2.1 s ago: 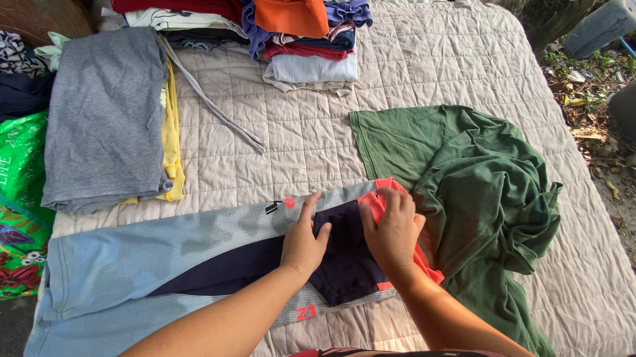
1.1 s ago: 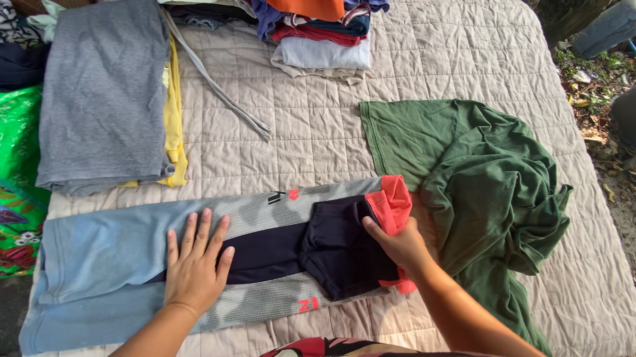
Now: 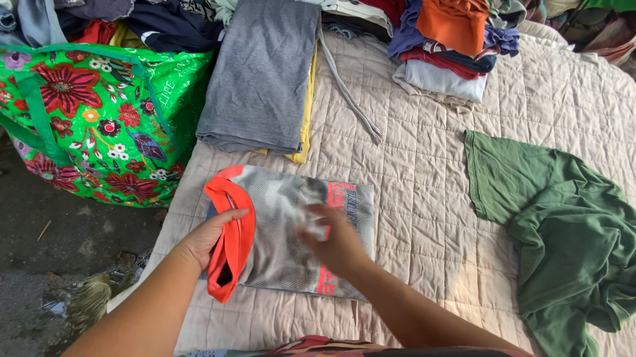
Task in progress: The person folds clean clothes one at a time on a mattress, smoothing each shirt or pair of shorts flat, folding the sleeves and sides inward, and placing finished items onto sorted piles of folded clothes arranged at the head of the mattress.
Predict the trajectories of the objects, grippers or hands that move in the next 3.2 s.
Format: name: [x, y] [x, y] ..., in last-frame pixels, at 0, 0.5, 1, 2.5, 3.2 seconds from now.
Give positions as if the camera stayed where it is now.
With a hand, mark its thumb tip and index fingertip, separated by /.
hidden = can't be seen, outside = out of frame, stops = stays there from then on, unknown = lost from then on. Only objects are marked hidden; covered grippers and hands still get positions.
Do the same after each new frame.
gray camouflage shirt with orange collar: [293, 233] [282, 236] [261, 98] [261, 85] [272, 91]
green T-shirt: [566, 228] [566, 228] [566, 228] [566, 228] [493, 209]
left hand: [240, 209]/[249, 219] [253, 219]/[216, 203] [239, 165]/[252, 167] [242, 132]/[241, 134] [411, 185]/[426, 201]
right hand: [297, 231]/[310, 205] [331, 227]/[358, 223] [293, 10]/outside [384, 150]/[406, 127] [460, 267]/[463, 215]

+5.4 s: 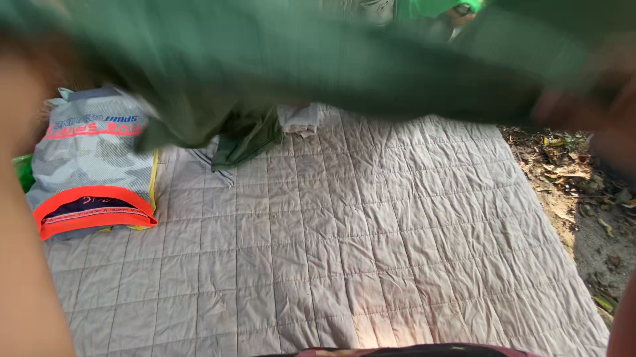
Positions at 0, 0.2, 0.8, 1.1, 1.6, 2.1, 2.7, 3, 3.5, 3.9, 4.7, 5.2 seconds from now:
green T-shirt: [298, 64] [323, 203] [324, 212] [329, 223] [331, 227] [331, 232] [332, 231] [321, 231] [331, 67] [317, 210] [313, 217] [318, 225]
left hand: [105, 117]/[97, 92] [172, 290]/[184, 275] [196, 267]/[170, 273] [140, 284]/[113, 287] [216, 293]/[209, 282] outside [181, 184]/[180, 198] [145, 178]/[160, 187] [23, 61]/[49, 66] [126, 282]/[128, 291] [132, 294]/[117, 303] [146, 297]/[130, 282]
right hand: [523, 133]/[523, 120] [446, 298]/[447, 284] [423, 222]/[442, 206] [501, 255]/[524, 263] [471, 247]/[505, 244] [479, 252]/[501, 246] [423, 163]/[449, 166] [455, 140]/[443, 149] [566, 21]/[538, 26] [495, 258]/[492, 261] [469, 223]/[483, 216] [436, 216]/[477, 193]

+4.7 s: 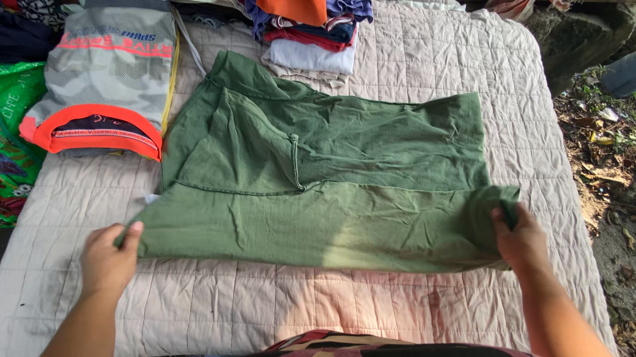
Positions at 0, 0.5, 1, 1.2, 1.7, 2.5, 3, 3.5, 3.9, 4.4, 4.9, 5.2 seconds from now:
green T-shirt: [328, 178] [331, 188] [332, 179] [331, 180] [340, 188] [327, 202] [336, 233] [335, 233] [334, 241] [335, 248] [330, 244] [326, 244]
left hand: [141, 225]/[127, 231] [153, 230]/[138, 214] [202, 190]/[245, 207] [177, 176]/[228, 205] [201, 192]/[190, 190] [179, 76]/[188, 88] [160, 234]/[159, 229] [172, 183]/[160, 196] [183, 182]/[169, 177] [180, 184]/[169, 182] [180, 186]/[161, 182] [183, 218]/[166, 218]
right hand: [494, 213]/[511, 208] [461, 199]/[513, 183] [265, 167]/[271, 158] [283, 228]/[280, 228] [295, 227]/[286, 221] [498, 165]/[498, 162] [502, 276]/[511, 249] [472, 195]/[487, 193] [512, 200]/[515, 206] [494, 200]/[504, 211] [513, 187]/[544, 200] [494, 243]/[515, 242]

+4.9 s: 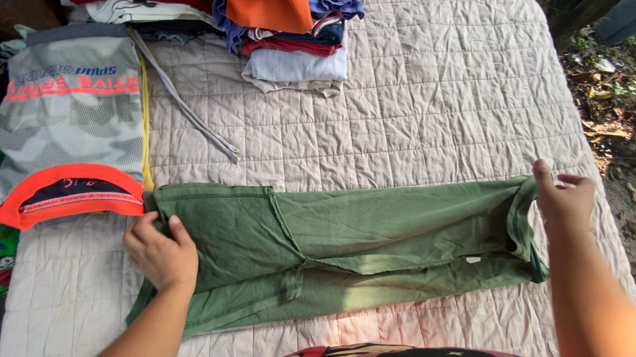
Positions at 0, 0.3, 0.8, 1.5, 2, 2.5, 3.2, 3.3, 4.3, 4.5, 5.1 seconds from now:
green T-shirt: [343, 253] [339, 252] [344, 251] [345, 253] [342, 251] [339, 249] [336, 241] [339, 240] [340, 230] [338, 230] [334, 239]
left hand: [175, 221]/[154, 220] [185, 255]/[167, 258] [181, 247]/[147, 235] [166, 227]/[147, 232] [168, 229]/[150, 236] [162, 234]/[149, 241] [189, 219]/[175, 208] [197, 222]/[162, 208] [218, 230]/[201, 212] [226, 214]/[216, 198] [225, 240]/[214, 214]
right hand: [528, 171]/[562, 181] [512, 230]/[534, 227] [534, 222]/[550, 230] [471, 165]/[493, 157] [486, 188]/[509, 165] [315, 236]/[318, 206] [286, 234]/[294, 207] [287, 243]/[294, 212] [305, 250]/[321, 243] [302, 256]/[318, 248] [259, 276]/[262, 236]

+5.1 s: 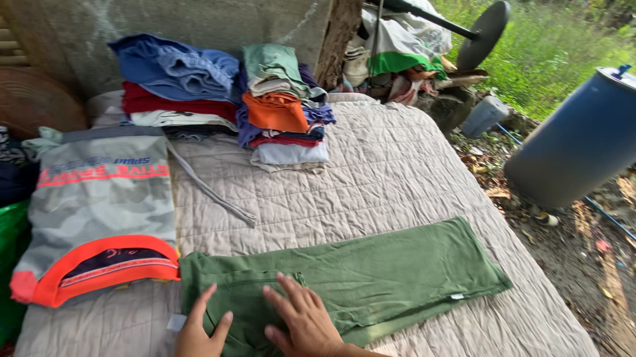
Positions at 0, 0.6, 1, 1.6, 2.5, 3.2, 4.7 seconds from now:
green T-shirt: [333, 288] [334, 287] [344, 289] [331, 284] [403, 282] [410, 239] [311, 285]
left hand: [226, 311]/[216, 285] [219, 315]/[167, 312] [247, 287]/[255, 287] [209, 247]/[206, 245] [352, 293]/[315, 281] [437, 222]/[424, 200] [232, 297]/[216, 291]
right hand: [273, 332]/[273, 292] [275, 353]/[270, 312] [289, 330]/[278, 294] [288, 322]/[280, 265] [467, 277]/[438, 277] [424, 244]/[402, 241] [372, 294]/[367, 302]

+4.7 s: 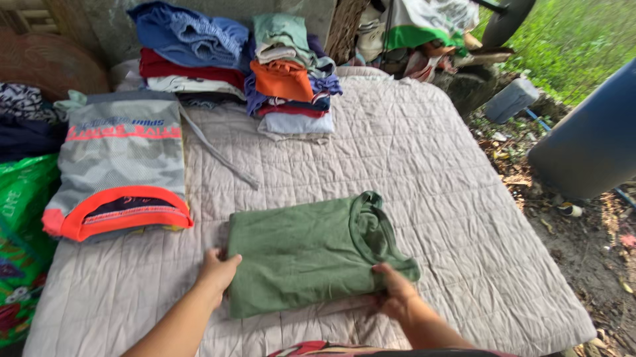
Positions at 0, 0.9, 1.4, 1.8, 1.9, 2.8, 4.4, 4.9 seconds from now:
green T-shirt: [313, 253] [304, 264] [305, 259] [304, 263] [303, 263] [253, 235] [136, 162] [130, 161]
bunch of navy, purple and blue clothes: [28, 137] [28, 137] [28, 137] [28, 137] [28, 137] [28, 137] [28, 137] outside
left hand: [239, 257]/[225, 251] [260, 216]/[251, 218] [264, 218]/[263, 203] [269, 265]/[263, 231] [250, 262]/[229, 230] [185, 194]/[187, 184] [103, 149]/[73, 136] outside
right hand: [372, 265]/[367, 274] [373, 197]/[382, 202] [327, 204]/[343, 180] [340, 253]/[349, 224] [353, 249]/[376, 221] [310, 260]/[287, 259] [173, 153]/[192, 127] [49, 140]/[75, 116]

